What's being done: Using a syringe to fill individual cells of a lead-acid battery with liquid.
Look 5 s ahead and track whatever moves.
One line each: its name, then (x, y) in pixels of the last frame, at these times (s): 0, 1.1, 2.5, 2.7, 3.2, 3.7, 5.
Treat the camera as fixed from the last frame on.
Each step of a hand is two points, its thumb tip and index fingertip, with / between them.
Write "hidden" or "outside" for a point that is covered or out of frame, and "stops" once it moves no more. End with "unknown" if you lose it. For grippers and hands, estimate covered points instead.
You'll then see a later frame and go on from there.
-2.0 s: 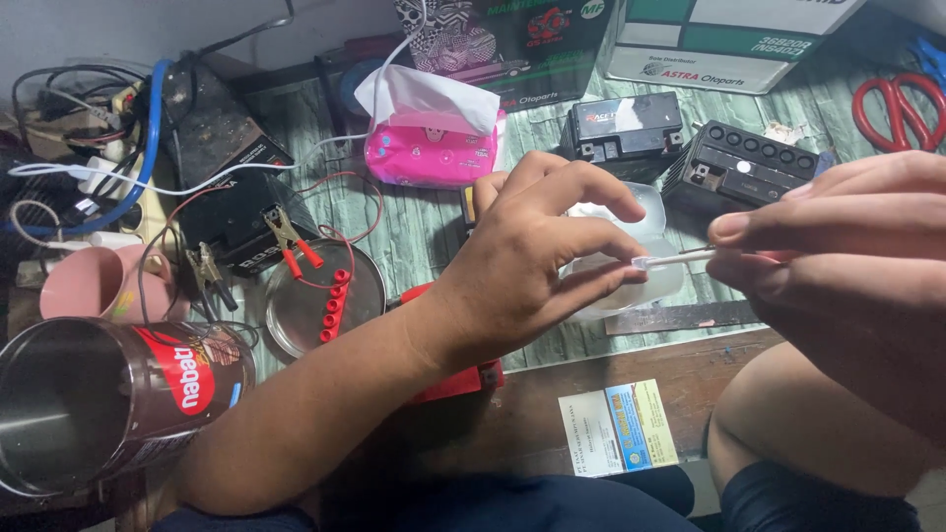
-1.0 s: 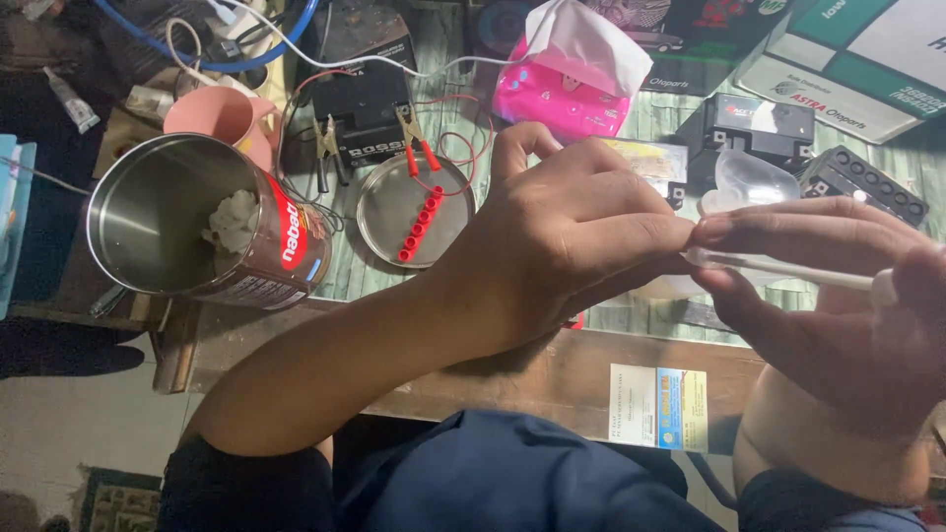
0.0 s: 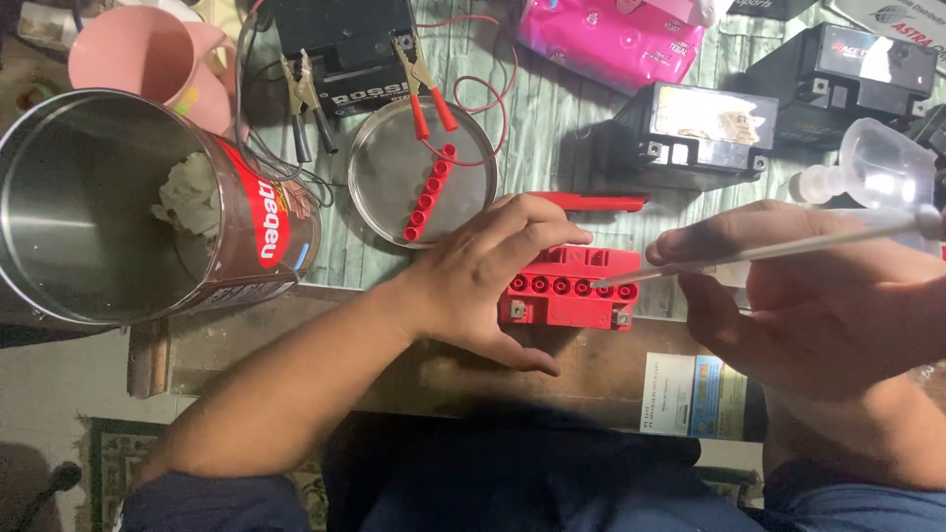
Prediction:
thin clear syringe with white plunger: (754, 254) (682, 278) (631, 280) (628, 280) (623, 282) (618, 282) (605, 283)
left hand: (556, 376)/(581, 237) (537, 341)/(566, 215) (519, 341)/(559, 224) stops
right hand: (703, 270)/(768, 246) (653, 287)/(681, 254) (605, 289)/(725, 267) (598, 288)/(726, 276) (594, 293)/(719, 284) (595, 293)/(703, 277) (607, 295)/(677, 277)

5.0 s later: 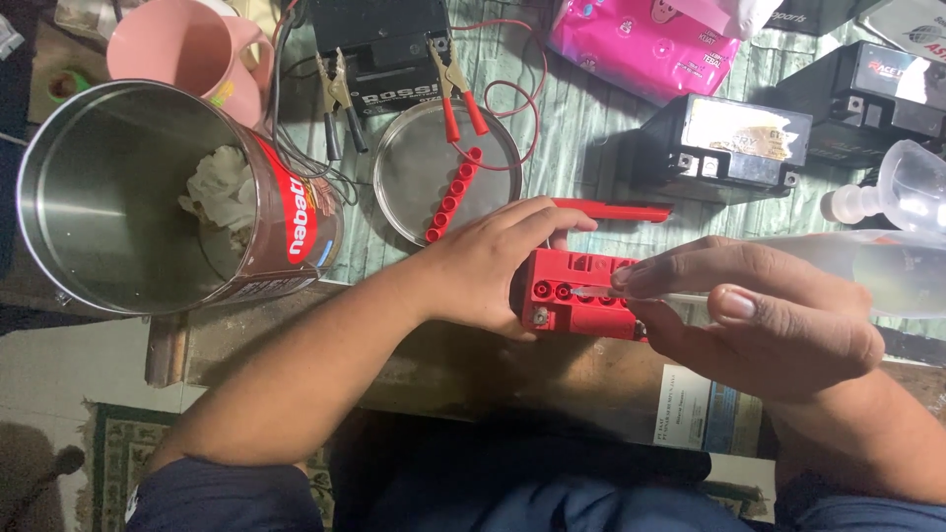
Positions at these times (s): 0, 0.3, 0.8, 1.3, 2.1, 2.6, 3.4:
thin clear syringe with white plunger: (645, 294) (642, 294) (638, 295) (630, 297) (621, 296) (617, 296) (611, 296)
right hand: (641, 306)/(728, 293) (642, 308)/(723, 293) (639, 308)/(714, 293) (627, 307)/(697, 296) (632, 300)/(676, 291) (633, 301)/(670, 290) (645, 305)/(659, 293)

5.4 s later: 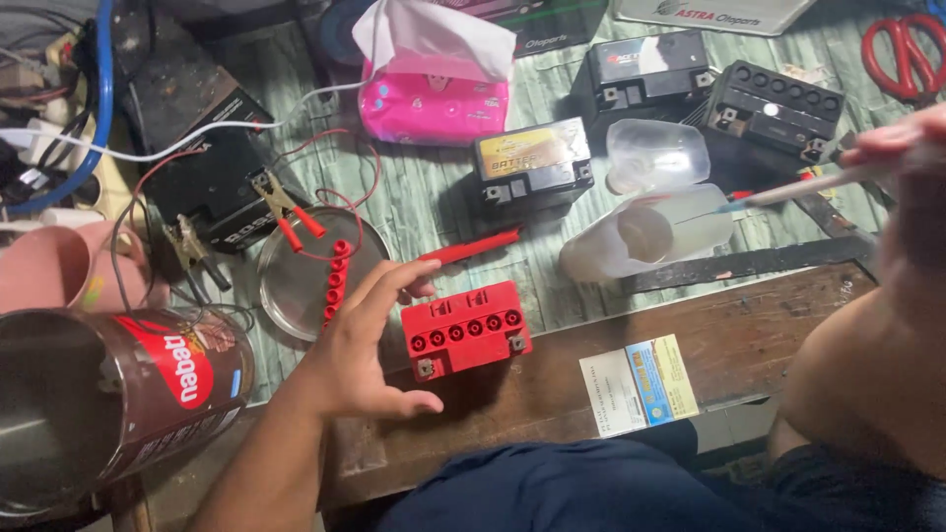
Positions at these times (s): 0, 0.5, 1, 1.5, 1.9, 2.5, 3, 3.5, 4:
thin clear syringe with white plunger: (806, 188) (703, 213) (726, 193) (723, 185) (715, 189) (714, 194) (713, 194) (719, 195) (729, 193)
left hand: (441, 408)/(436, 267) (569, 377)/(562, 336) (730, 195)/(751, 146) (738, 195)/(756, 136) (742, 199)/(760, 144) (734, 197)/(749, 159) (730, 194)/(745, 168) (728, 199)/(742, 166) (746, 192)/(751, 167)
right hand: outside/(916, 141) (712, 206)/(737, 215) (694, 210)/(742, 182) (698, 215)/(758, 165) (697, 225)/(758, 166) (694, 218)/(739, 163) (692, 218)/(733, 171) (689, 218)/(727, 173) (688, 218)/(724, 176)

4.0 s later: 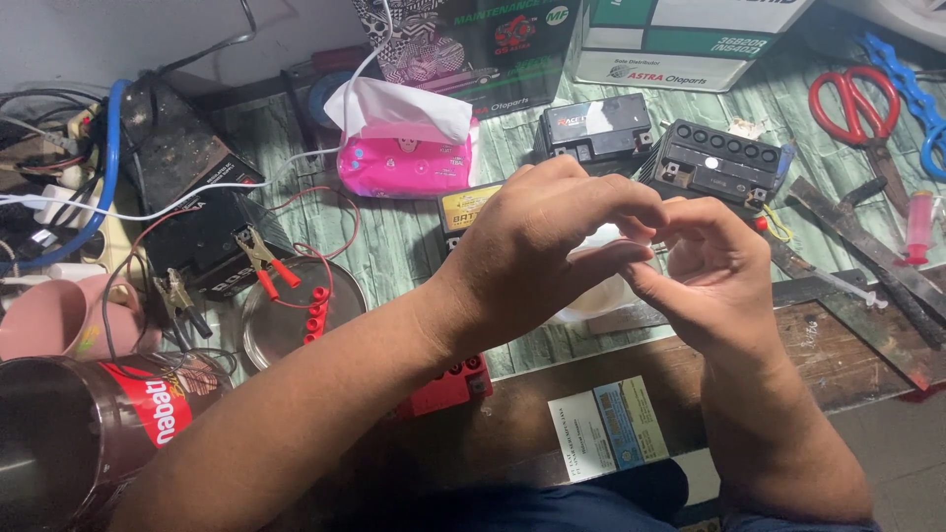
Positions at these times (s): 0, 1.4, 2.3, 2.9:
thin clear syringe with white plunger: (649, 245) (658, 240) (661, 234) (665, 232)
left hand: (652, 248)/(650, 226) (665, 240)/(660, 213) (667, 232)/(664, 203) (673, 226)/(670, 201)

